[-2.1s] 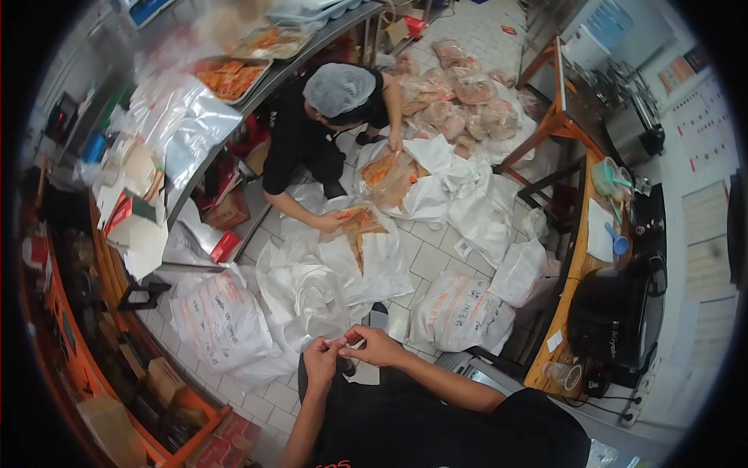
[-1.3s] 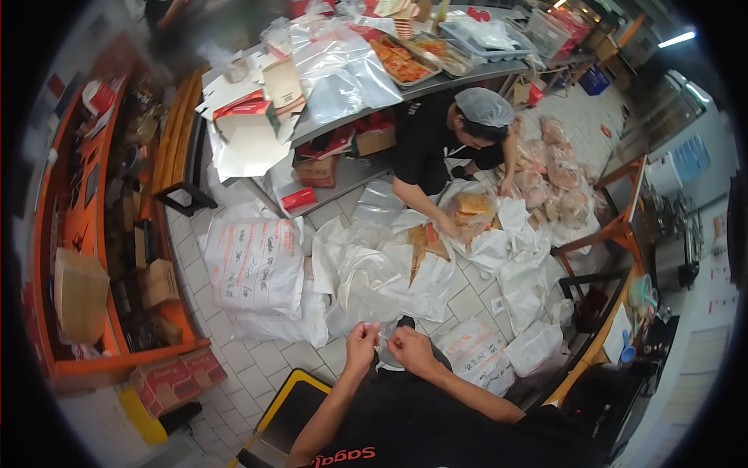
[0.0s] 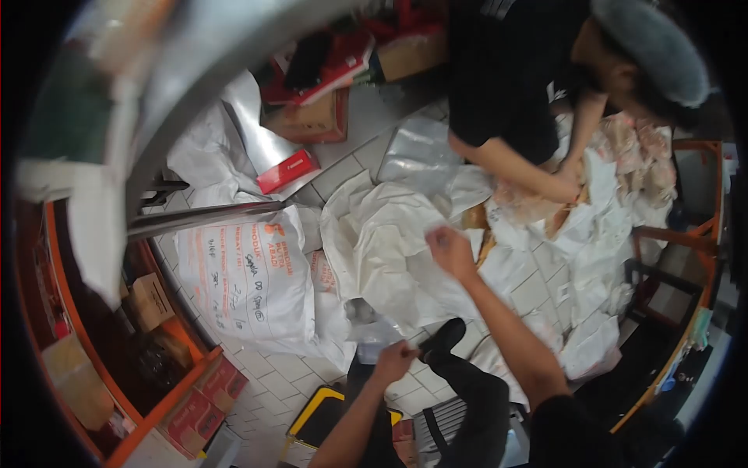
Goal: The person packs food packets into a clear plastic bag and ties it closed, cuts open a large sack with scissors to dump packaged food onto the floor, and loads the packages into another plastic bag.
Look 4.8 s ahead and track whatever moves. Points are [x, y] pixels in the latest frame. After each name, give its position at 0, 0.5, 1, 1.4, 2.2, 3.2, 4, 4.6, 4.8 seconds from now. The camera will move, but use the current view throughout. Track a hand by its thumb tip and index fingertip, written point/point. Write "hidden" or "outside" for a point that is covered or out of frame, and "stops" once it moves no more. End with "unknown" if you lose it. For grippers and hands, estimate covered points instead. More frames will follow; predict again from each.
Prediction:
clear plastic bag: [376, 331] [395, 292] [414, 305] [430, 342] [476, 354] [476, 337] [489, 320] [492, 314] [499, 312]
white woven sack marked 143: [485, 246] [485, 246] [485, 246] [471, 266] [475, 274] stops
left hand: [420, 351]/[406, 353] [412, 321]/[403, 321] [440, 335]/[434, 336] [447, 373]/[444, 373] [491, 327]/[483, 330] [461, 327]/[454, 328] [436, 323]/[434, 325] [432, 321]/[422, 333] [432, 324]/[420, 330]
right hand: [431, 235]/[433, 235] [374, 127]/[383, 104] [436, 287]/[447, 282] [466, 265]/[468, 255] [489, 342]/[486, 335] [493, 321]/[504, 309] [531, 305]/[536, 304] [545, 288]/[550, 292] [556, 286]/[557, 290]

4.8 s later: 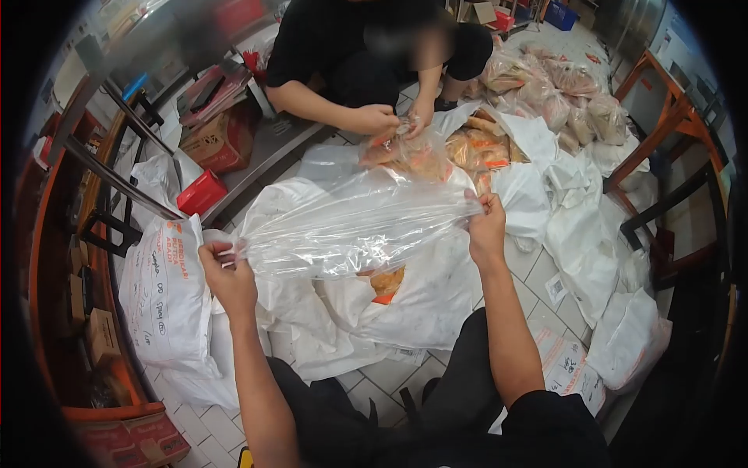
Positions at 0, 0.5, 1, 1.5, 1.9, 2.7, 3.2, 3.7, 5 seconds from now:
clear plastic bag: [356, 232] [359, 230] [317, 254] [345, 249] [310, 231] [292, 232] [300, 234] [293, 231] [326, 265]
yellow food packet with orange label: hidden hidden hidden hidden hidden [397, 249] [340, 191] [287, 252] [322, 265]
left hand: [243, 242]/[227, 248] [302, 260]/[279, 215] [251, 210]/[243, 223] [294, 234]/[294, 202] [296, 214]/[268, 184] [269, 215]/[246, 195] [289, 230]/[279, 199] [267, 257]/[260, 208] [290, 261]/[292, 225]
right hand: [466, 193]/[477, 204] [437, 206]/[446, 187] [394, 249]/[388, 225] [412, 280]/[421, 227] [416, 277]/[426, 257] [379, 281]/[372, 264] [348, 218]/[366, 188] [296, 267]/[300, 240] [357, 294]/[374, 266]

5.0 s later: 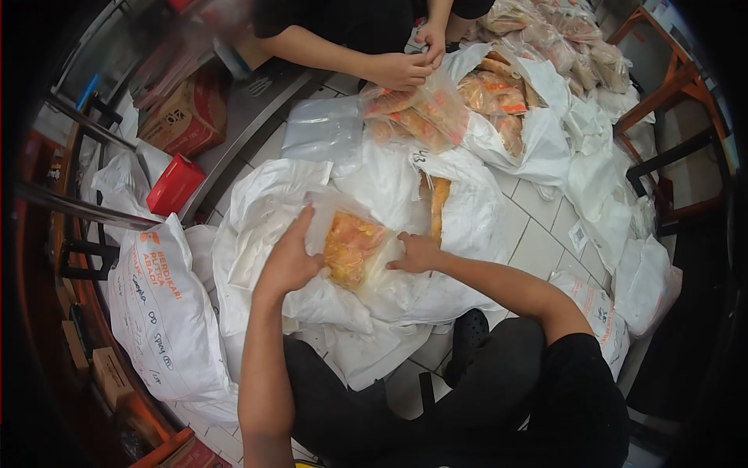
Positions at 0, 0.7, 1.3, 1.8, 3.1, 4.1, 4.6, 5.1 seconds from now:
clear plastic bag: [356, 248] [299, 238] [310, 240] [339, 257] [318, 257] [320, 259] [307, 246] [373, 236]
yellow food packet with orange label: [351, 248] [337, 239] [313, 243] [321, 268] [313, 282] [326, 277] [341, 257] [380, 249]
yellow food packet with orange label: [436, 205] [436, 205] [436, 205] [445, 210] [306, 255] [305, 251] [324, 244] [375, 230]
left hand: [318, 257]/[309, 207] [259, 270]/[235, 208] [293, 262]/[269, 201] [292, 256]/[290, 213] [279, 264]/[279, 214] [274, 287]/[277, 264] [230, 260]/[222, 249] [305, 240]/[295, 220]
right hand: [392, 273]/[404, 235] [350, 218]/[363, 219] [338, 218]/[342, 221] [438, 220]/[435, 214] [338, 227]/[346, 208] [360, 224]/[366, 220] [348, 198]/[352, 195] [438, 233]/[442, 230]

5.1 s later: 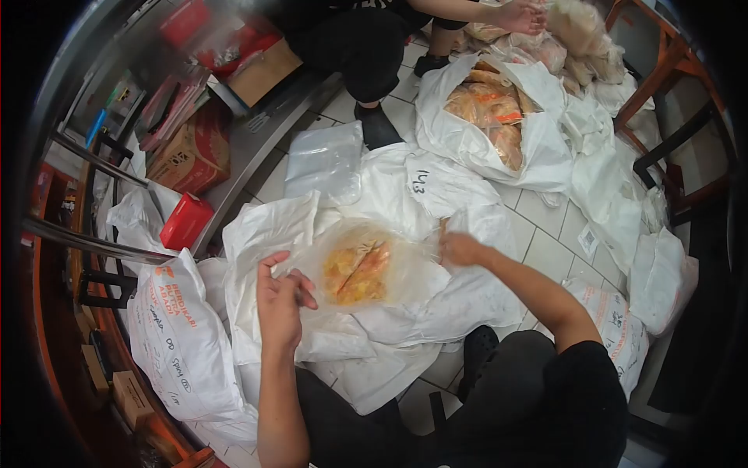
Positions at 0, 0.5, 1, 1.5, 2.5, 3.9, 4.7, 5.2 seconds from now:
clear plastic bag: [360, 267] [373, 253] [357, 264] [357, 280] [338, 272] [350, 266] [351, 258] [347, 263]
yellow food packet with orange label: [367, 278] [376, 265] [366, 273] [361, 276] [352, 282] hidden [363, 273] [362, 276]
yellow food packet with orange label: [345, 267] [357, 247] [339, 260] [334, 265] [324, 276] hidden [347, 257] [344, 262]
yellow food packet with orange label: hidden [454, 246] [455, 238] [377, 265] [316, 263] hidden [330, 260] [329, 262]
yellow food packet with orange label: hidden hidden hidden [469, 233] [460, 245] [337, 268] [315, 234] [314, 242]
yellow food packet with orange label: hidden hidden hidden hidden hidden [459, 223] [462, 235] [462, 244]
left hand: [295, 275]/[287, 256] [295, 244]/[282, 230] [291, 255]/[260, 233] [309, 258]/[283, 223] [290, 269]/[268, 237] [247, 240]/[239, 217] [260, 246]/[276, 225] [257, 246]/[273, 227]
right hand: [439, 254]/[443, 250] [442, 294]/[434, 272] [463, 240]/[476, 220] [405, 233]/[408, 221] [489, 245]/[477, 242] [366, 304]/[352, 276] [474, 246]/[475, 237] [461, 288]/[471, 255]

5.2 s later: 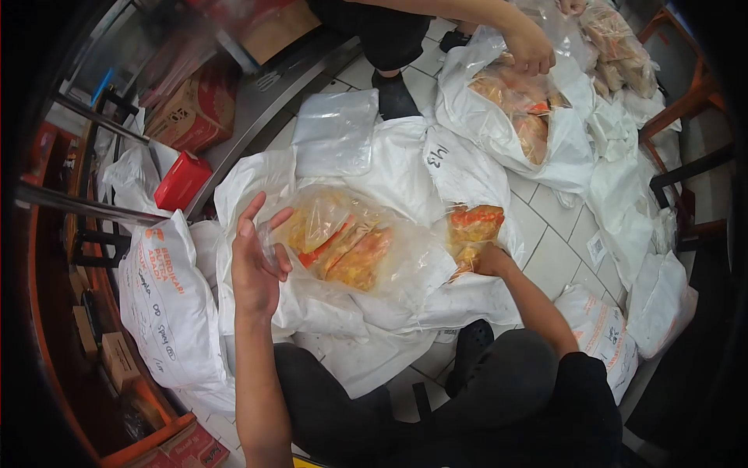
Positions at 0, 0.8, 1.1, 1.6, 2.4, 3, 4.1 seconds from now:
clear plastic bag: [348, 246] [343, 250] [313, 250] [332, 278] [329, 251] [321, 258] [265, 306]
yellow food packet with orange label: [363, 262] [365, 268] [362, 274] [357, 285] [356, 273] [349, 283] hidden
yellow food packet with orange label: [345, 249] [344, 252] hidden hidden [338, 257] [329, 266] hidden
yellow food packet with orange label: [310, 225] [305, 237] [282, 251] [291, 246] [299, 241] [290, 249] hidden
yellow food packet with orange label: [473, 234] [497, 192] [382, 265] [314, 251] [264, 257] [255, 271] hidden
left hand: [245, 218]/[268, 196] [208, 228]/[248, 194] [207, 230]/[246, 196] [261, 276]/[272, 222] [201, 245]/[238, 214] [202, 263]/[230, 229] [111, 251]/[160, 230]
right hand: [465, 279]/[479, 246] [498, 217]/[508, 197] [401, 251]/[398, 199] [307, 206]/[314, 205] [394, 240]/[398, 233] [393, 232]/[395, 234] [381, 282]/[380, 250]

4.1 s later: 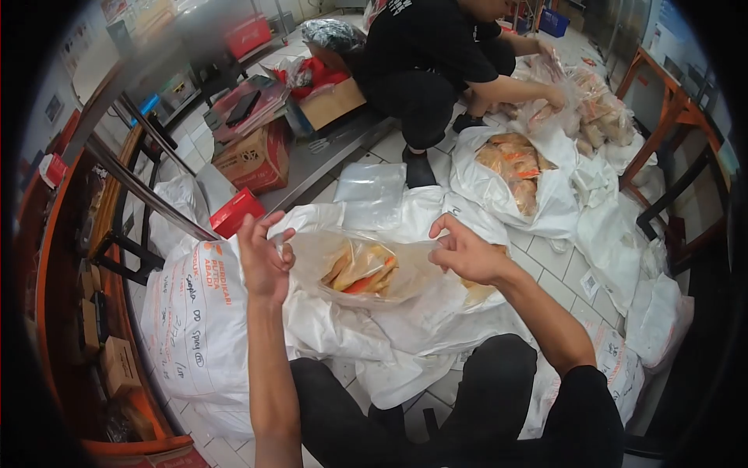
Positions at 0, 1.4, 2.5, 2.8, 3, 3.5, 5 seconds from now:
clear plastic bag: [362, 269] [485, 320] [475, 325] [478, 322] [483, 320] [490, 336] [483, 322]
left hand: [245, 215]/[279, 218] [503, 311]/[504, 296] [498, 312]/[492, 323] [503, 312]/[493, 319] [506, 317]/[493, 309] [510, 313]/[507, 303] [467, 319]/[458, 329]
right hand: [434, 257]/[432, 242] [517, 313]/[523, 303] [501, 340]/[501, 329] [500, 322]/[495, 326] [517, 314]/[509, 322] [521, 330]/[517, 331] [496, 334]/[501, 323]

